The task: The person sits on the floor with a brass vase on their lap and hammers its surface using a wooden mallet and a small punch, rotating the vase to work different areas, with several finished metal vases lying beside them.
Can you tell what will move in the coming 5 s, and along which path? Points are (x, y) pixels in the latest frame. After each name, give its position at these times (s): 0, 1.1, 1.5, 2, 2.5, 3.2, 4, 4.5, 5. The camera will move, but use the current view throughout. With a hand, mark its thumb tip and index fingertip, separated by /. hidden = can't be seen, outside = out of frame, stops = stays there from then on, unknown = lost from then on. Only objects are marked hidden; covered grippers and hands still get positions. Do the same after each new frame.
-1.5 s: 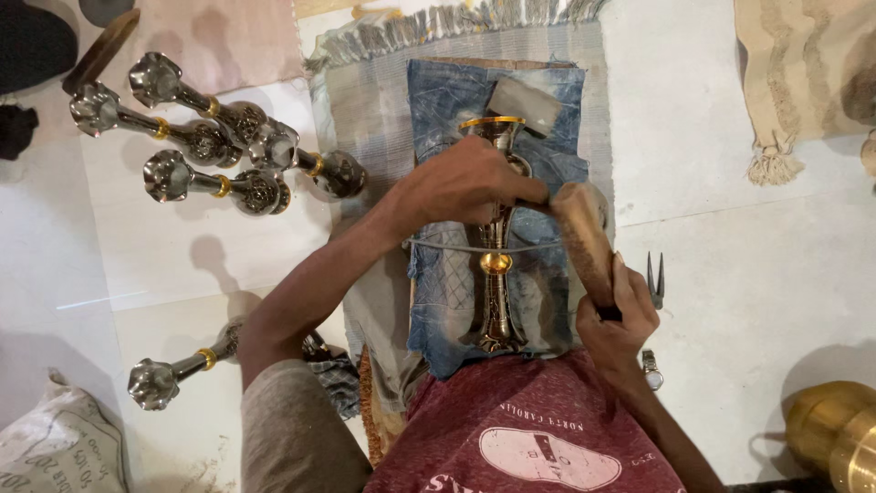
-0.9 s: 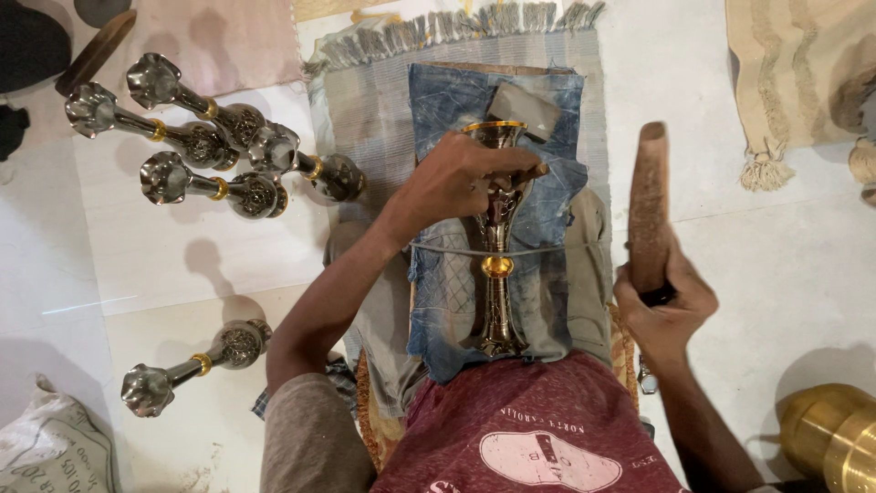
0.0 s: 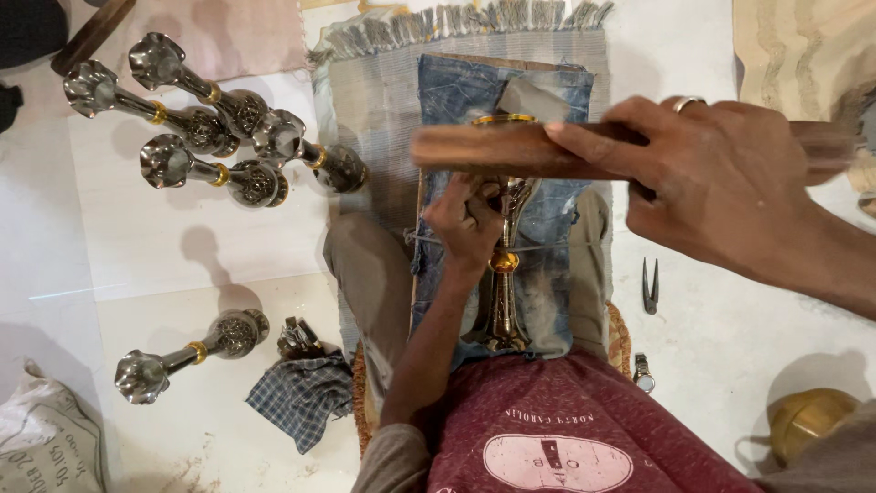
wooden mallet stick: (630, 149) (597, 185) (605, 234) (614, 287) (593, 220) (619, 173) (604, 161) (595, 162) (613, 169)
small metal punch: (487, 192) (496, 183) (510, 186) (528, 195) (505, 170) (508, 170) (477, 206) (475, 208) (483, 201)
left hand: (471, 183)/(482, 161) (484, 198)/(510, 170) (497, 199)/(544, 193) (516, 175)/(550, 191) (485, 166)/(507, 151) (486, 178)/(510, 158) (465, 200)/(464, 167) (471, 206)/(461, 176) (471, 204)/(478, 200)
right hand: (646, 177)/(569, 130) (640, 225)/(616, 161) (636, 281)/(640, 231) (602, 309)/(637, 285) (595, 270)/(616, 221) (658, 220)/(649, 155) (636, 206)/(546, 142) (607, 197)/(512, 142) (599, 215)/(520, 168)

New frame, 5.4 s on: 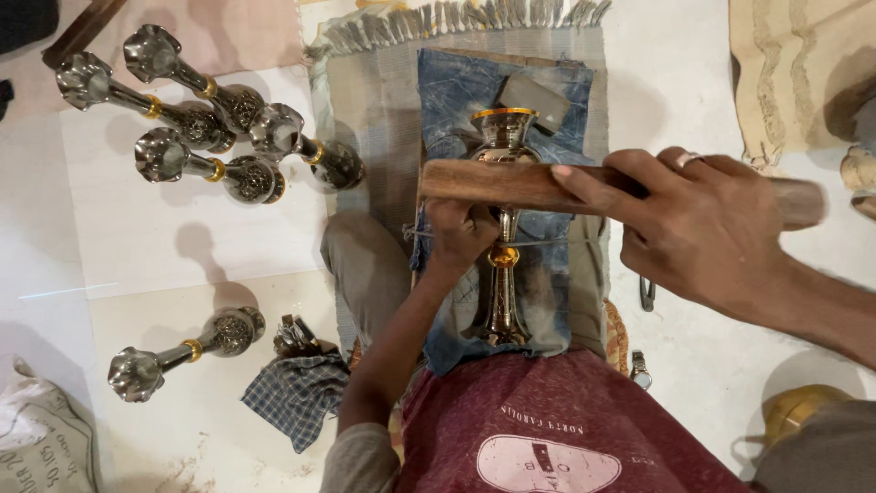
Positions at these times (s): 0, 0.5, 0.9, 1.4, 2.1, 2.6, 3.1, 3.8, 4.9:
wooden mallet stick: (619, 192) (601, 226) (631, 288) (611, 238) (646, 177) (605, 162) (638, 147) (616, 170) (616, 202)
small metal punch: (489, 191) (497, 184) (533, 221) (489, 178) (478, 199) (476, 204) (475, 197) hidden hidden
left hand: (478, 199)/(492, 191) (494, 204)/(530, 187) (526, 198)/(546, 210) (478, 175)/(490, 168) (481, 178)/(496, 170) (472, 193)/(482, 180) (477, 189)/(455, 170) (470, 197)/(471, 203) (479, 197)/(486, 195)
right hand: (638, 217)/(571, 173) (635, 263)/(626, 218) (628, 291)/(664, 271) (595, 286)/(627, 238) (657, 200)/(578, 159) (622, 193)/(541, 145) (631, 193)/(548, 131) (589, 207)/(519, 172) (632, 224)/(573, 187)

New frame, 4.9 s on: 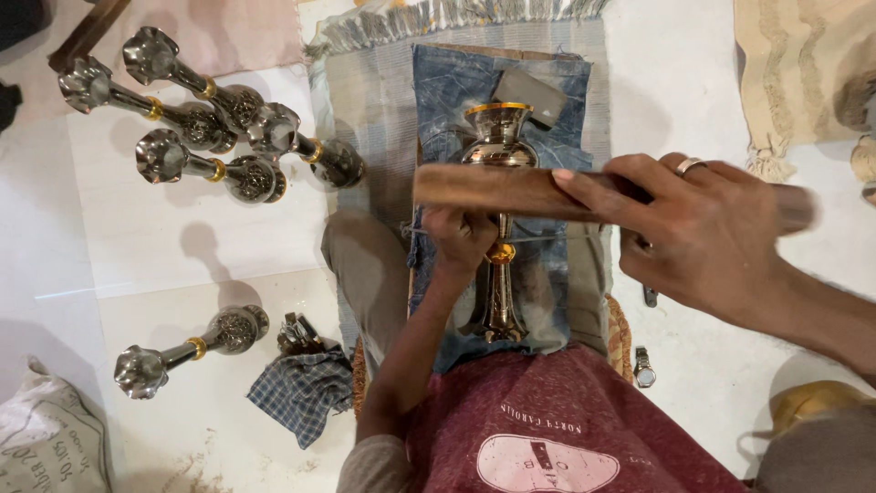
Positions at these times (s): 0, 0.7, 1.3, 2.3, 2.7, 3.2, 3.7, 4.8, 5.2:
wooden mallet stick: (613, 197) (603, 248) (593, 276) (629, 151) (580, 142) (511, 245) (506, 349) (602, 230) (604, 250)
small metal punch: hidden (524, 207) (535, 222) (472, 209) (476, 212) (439, 183) (460, 149) (541, 174) (548, 192)
left hand: (478, 194)/(485, 192) (499, 199)/(539, 191) (523, 205)/(545, 217) (470, 196)/(475, 179) (471, 202)/(471, 179) (458, 188)/(444, 178) (472, 162)/(457, 130) (514, 173)/(555, 162) (517, 181)/(554, 183)
right hand: (630, 220)/(570, 183) (622, 286)/(634, 248) (600, 303)/(618, 277) (621, 180)/(534, 148) (566, 193)/(477, 144) (545, 265)/(495, 226) (530, 369)/(521, 330) (596, 279)/(630, 234) (583, 290)/(615, 248)

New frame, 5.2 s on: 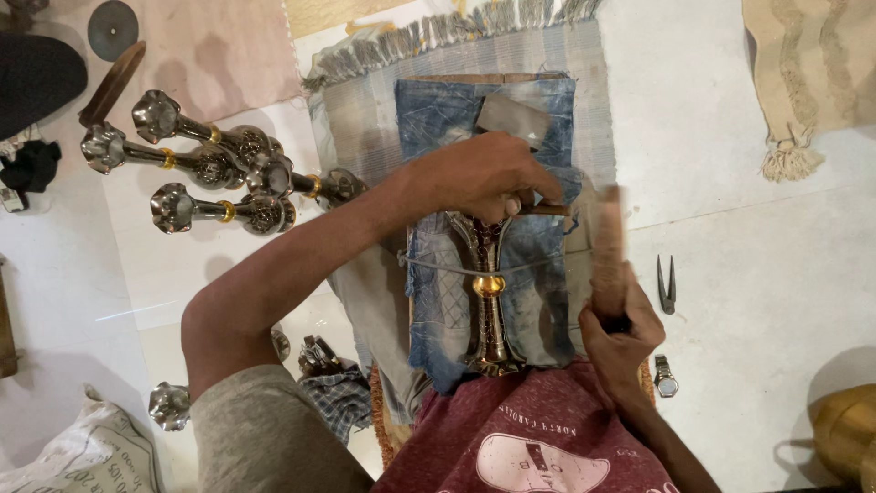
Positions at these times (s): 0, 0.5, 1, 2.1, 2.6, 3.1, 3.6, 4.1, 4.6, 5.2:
wooden mallet stick: (609, 263) (589, 275) (617, 235) (582, 158) (619, 218) (598, 266) (598, 279) (655, 225) (639, 199) (616, 218)
small metal punch: (545, 210) (537, 222) (527, 189) (500, 187) (531, 193) (540, 218) (539, 226) (506, 204) (476, 210) (503, 202)
left hand: (513, 200)/(551, 200) (512, 207)/(539, 220) (513, 196)/(536, 184) (492, 192)/(502, 157) (503, 193)/(545, 179) (517, 208)/(547, 209) (510, 211)/(541, 215) (483, 207)/(514, 192) (464, 200)/(474, 187) (483, 211)/(507, 182)
right hand: (590, 304)/(620, 261) (586, 312)/(611, 284) (629, 276)/(637, 230) (597, 227)/(602, 157) (642, 274)/(656, 217) (599, 312)/(618, 270) (600, 321)/(623, 279) (656, 276)/(684, 219) (678, 226)/(613, 179) (648, 263)/(653, 201)

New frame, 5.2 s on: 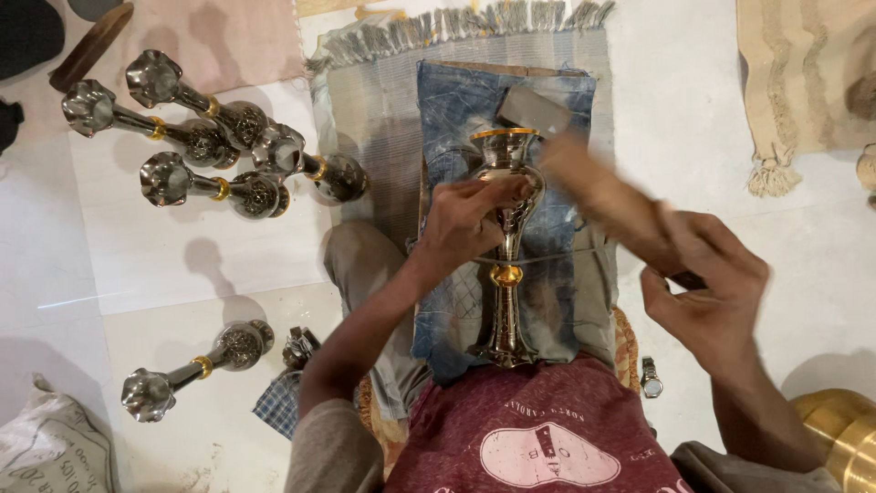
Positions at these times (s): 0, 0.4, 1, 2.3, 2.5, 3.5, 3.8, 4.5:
wooden mallet stick: (630, 216) (602, 250) (606, 287) (631, 169) (623, 205) (605, 223) (589, 207) (613, 243)
small metal punch: (515, 196) (527, 203) (547, 230) (507, 195) (512, 198) (492, 197) (498, 203) (517, 218)
left hand: (492, 205)/(522, 176) (519, 204)/(536, 196) (530, 207)/(558, 220) (485, 201)/(507, 178) (489, 211)/(513, 188) (476, 198)/(491, 180) (482, 203)/(501, 187) (488, 225)/(519, 206)
right hand: (656, 262)/(670, 200) (628, 302)/(646, 251) (621, 315)/(656, 294) (645, 237)/(640, 168) (642, 248)/(631, 191) (630, 270)/(637, 215) (627, 256)/(629, 195) (637, 268)/(629, 229)

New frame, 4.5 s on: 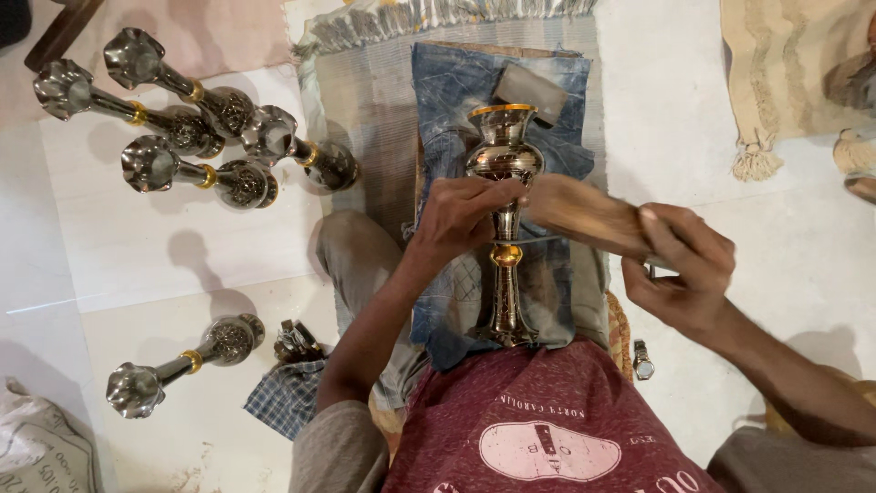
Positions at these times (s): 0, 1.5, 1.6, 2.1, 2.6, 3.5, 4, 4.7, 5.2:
wooden mallet stick: (609, 223) (628, 241) (627, 261) (638, 240) (611, 200) (594, 159) (649, 122) (601, 169) (640, 205)
small metal punch: (512, 203) (537, 211) (542, 219) (507, 205) (516, 206) (488, 208) (477, 207) (487, 204) (478, 218)
left hand: (483, 210)/(514, 189) (513, 195)/(542, 194) (516, 200)/(545, 202) (498, 209)/(533, 187) (492, 212)/(518, 190) (478, 206)/(480, 182) (477, 206)/(476, 185) (475, 206)/(482, 185) (480, 212)/(493, 191)
right hand: (633, 248)/(627, 207) (649, 268)/(677, 234) (635, 281)/(648, 258) (657, 265)/(664, 228) (637, 236)/(620, 182) (622, 190)/(545, 147) (626, 174)/(531, 128) (635, 193)/(588, 156) (649, 233)/(610, 185)

